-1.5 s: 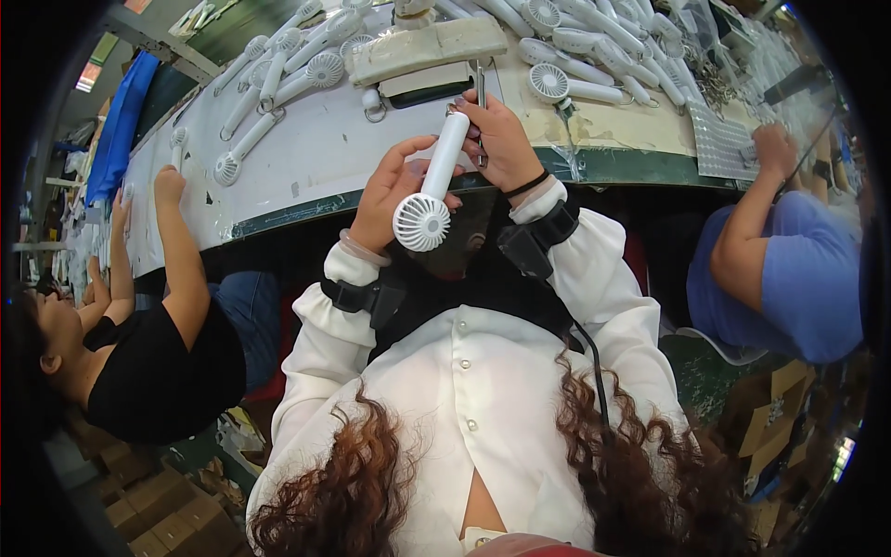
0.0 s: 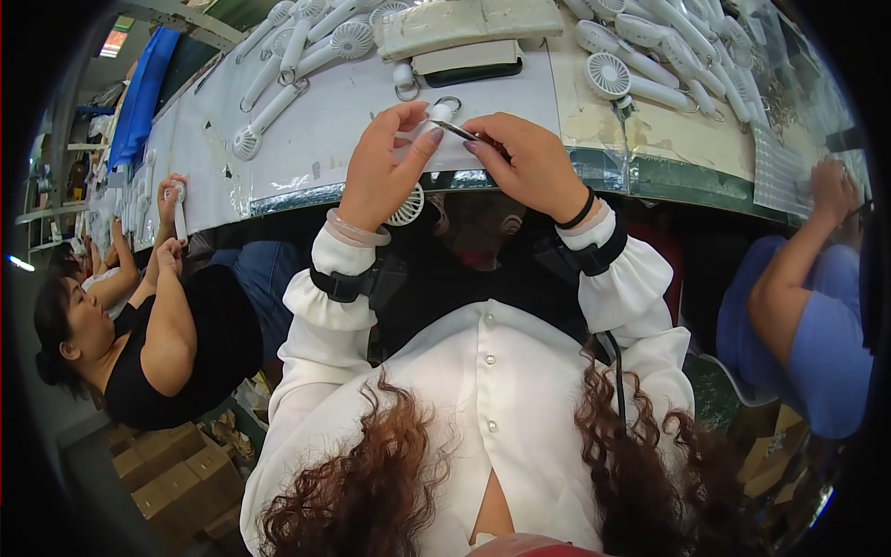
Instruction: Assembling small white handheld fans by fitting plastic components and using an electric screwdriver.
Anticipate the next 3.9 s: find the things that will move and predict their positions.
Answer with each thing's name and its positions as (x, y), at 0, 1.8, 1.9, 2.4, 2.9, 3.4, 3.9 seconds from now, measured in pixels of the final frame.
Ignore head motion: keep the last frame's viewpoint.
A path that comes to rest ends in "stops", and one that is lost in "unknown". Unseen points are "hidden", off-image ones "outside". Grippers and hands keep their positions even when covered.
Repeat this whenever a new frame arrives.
metal tweezers: (466, 135) hidden (479, 126) stops

